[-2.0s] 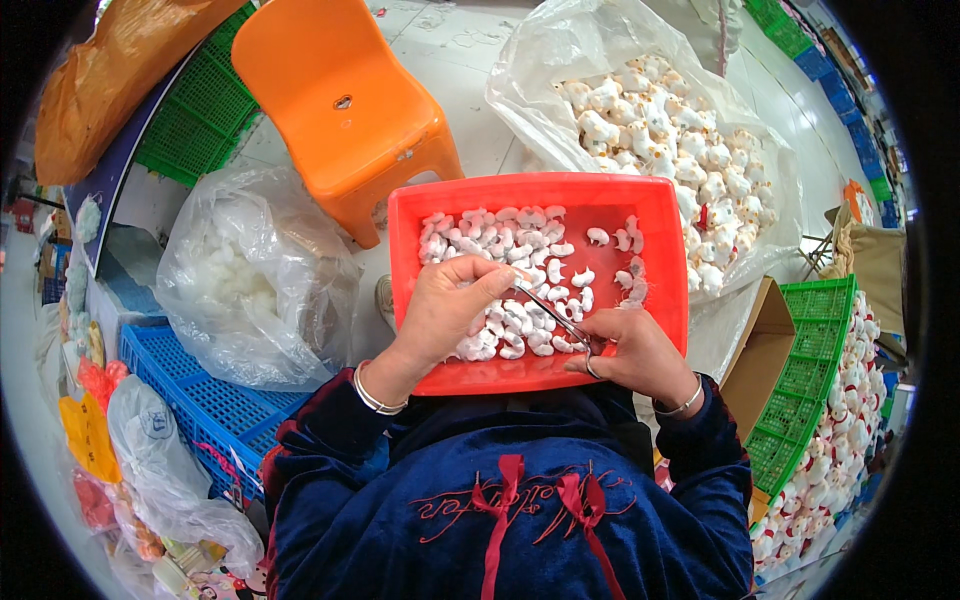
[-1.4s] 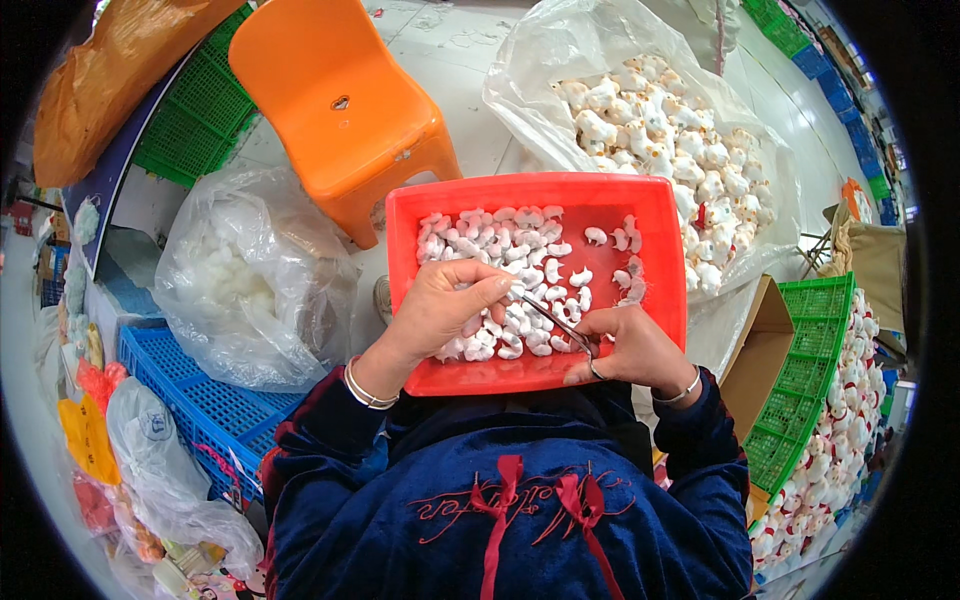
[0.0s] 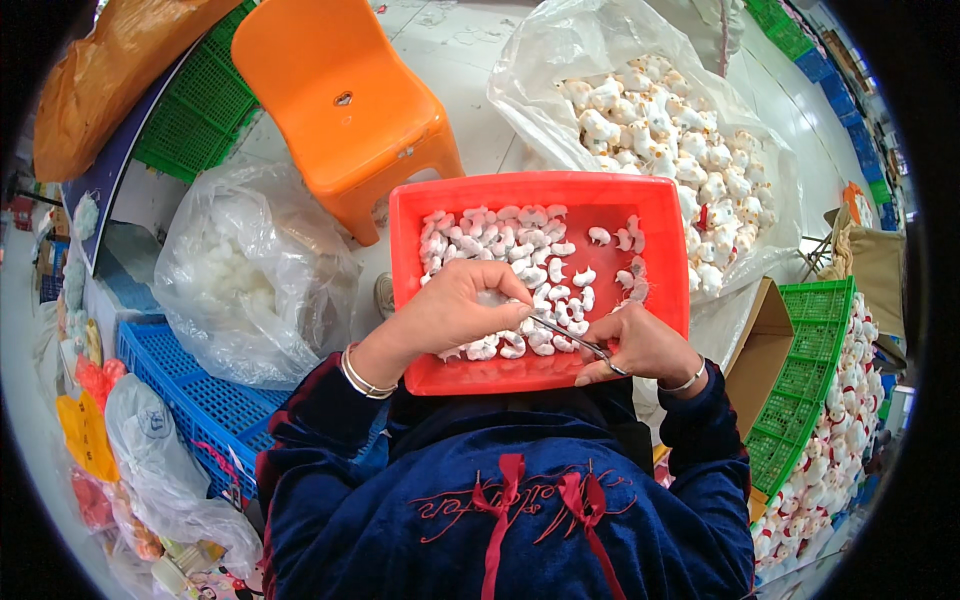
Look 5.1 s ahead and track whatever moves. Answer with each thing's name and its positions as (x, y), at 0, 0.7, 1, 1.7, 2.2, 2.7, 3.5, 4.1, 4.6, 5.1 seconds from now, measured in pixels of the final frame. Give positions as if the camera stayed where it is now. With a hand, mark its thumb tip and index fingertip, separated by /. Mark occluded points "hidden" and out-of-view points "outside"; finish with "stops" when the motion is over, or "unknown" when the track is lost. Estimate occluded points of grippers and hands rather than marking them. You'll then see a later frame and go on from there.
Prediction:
metal forceps: (571, 336) (573, 342) (573, 331) (572, 337) (588, 331) (583, 342) (590, 333) (579, 331) (567, 324) (521, 311)
small white fabric toy part: (530, 312) (524, 326) (530, 315) (523, 319) (537, 308) (536, 318) (535, 302) (530, 294) (495, 260) (485, 248)
wad of white stuffing: (489, 298) (461, 340) (471, 332) (492, 314) (481, 303) (502, 311) (487, 292) (498, 299) (473, 306) (480, 289)
left hand: (527, 313)/(524, 311) (518, 318)/(525, 321) (520, 332)/(519, 322) (517, 328)/(512, 319) (506, 303)/(516, 282) (523, 321)/(527, 315) (522, 307)/(525, 303) (525, 299)/(526, 294) (488, 259)/(493, 261) (468, 243)/(495, 249)
right hand: (576, 385)/(595, 364) (586, 383)/(608, 360) (585, 373)/(608, 353) (591, 380)/(618, 363) (605, 377)/(633, 361) (598, 386)/(626, 372) (604, 385)/(629, 374) (573, 384)/(601, 373) (573, 383)/(587, 348) (555, 351)/(552, 298)

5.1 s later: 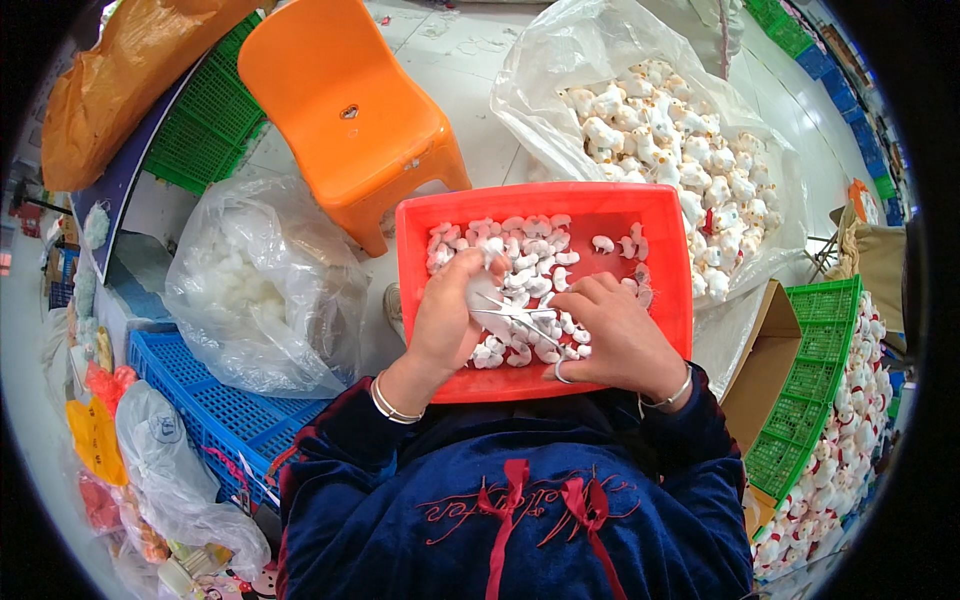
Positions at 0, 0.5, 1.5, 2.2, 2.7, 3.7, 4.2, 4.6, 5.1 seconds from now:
metal forceps: (526, 321) (566, 316) (549, 339) (561, 282) (583, 267) (570, 333) (576, 313) (574, 319) (574, 310)
small white fabric toy part: (490, 259) (506, 274) (518, 291) (540, 311) (509, 285) (530, 304) (500, 275) (524, 293) (510, 282)
wad of white stuffing: (486, 300) (533, 301) (529, 317) (520, 241) (547, 225) (541, 331) (517, 300) (532, 312) (520, 297)
left hand: (474, 255)/(500, 260) (499, 278)/(503, 269) (512, 297)/(516, 292) (534, 321)/(537, 316) (513, 292)/(514, 289) (523, 311)/(529, 305) (496, 276)/(501, 272) (520, 294)/(524, 294) (506, 283)/(508, 280)
right hand: (560, 359)/(556, 308) (604, 360)/(603, 334) (587, 375)/(581, 345) (549, 323)/(553, 300) (576, 321)/(579, 302) (592, 373)/(588, 341) (605, 354)/(608, 306) (603, 356)/(598, 326) (602, 346)/(602, 298)

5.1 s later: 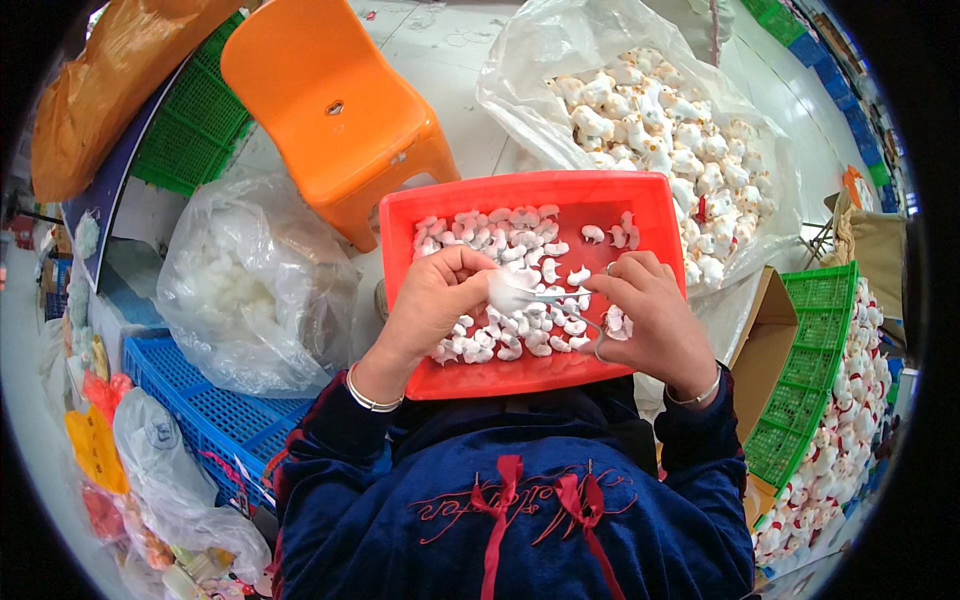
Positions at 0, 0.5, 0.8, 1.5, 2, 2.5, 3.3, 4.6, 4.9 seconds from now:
metal forceps: (562, 301) (559, 304) (560, 293) (567, 304) (555, 313) (555, 293) (538, 284) (541, 256) (538, 265)
small white fabric toy part: (497, 274) (508, 280) (498, 274) (489, 275) (505, 293) (486, 275) (476, 261) (457, 234) (469, 239)
wad of white stuffing: (507, 289) (519, 297) (513, 286) (513, 286) (519, 300) (504, 281) (501, 263) (481, 241) (489, 251)
left hand: (493, 276)/(494, 273) (503, 282)/(509, 283) (495, 277)/(501, 272) (489, 283)/(500, 270) (508, 296)/(512, 296) (487, 278)/(494, 273) (479, 269)/(491, 255) (461, 233)/(473, 227) (473, 242)/(486, 231)
right hand: (593, 338)/(591, 289) (594, 338)/(586, 297) (601, 329)/(594, 277) (608, 342)/(601, 309) (582, 343)/(574, 307) (598, 336)/(590, 292) (591, 329)/(578, 279) (575, 309)/(567, 253) (571, 313)/(564, 271)

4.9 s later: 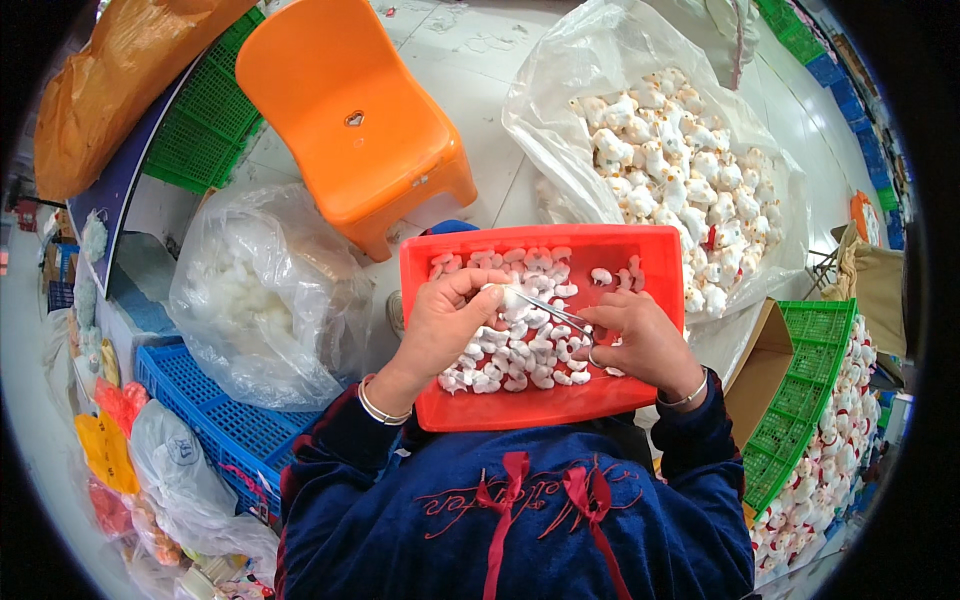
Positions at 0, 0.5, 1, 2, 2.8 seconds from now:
right hand: (582, 359)/(579, 319) (591, 347)/(591, 301) (586, 357)/(585, 307) (567, 355)/(573, 305) (567, 370)/(571, 313)

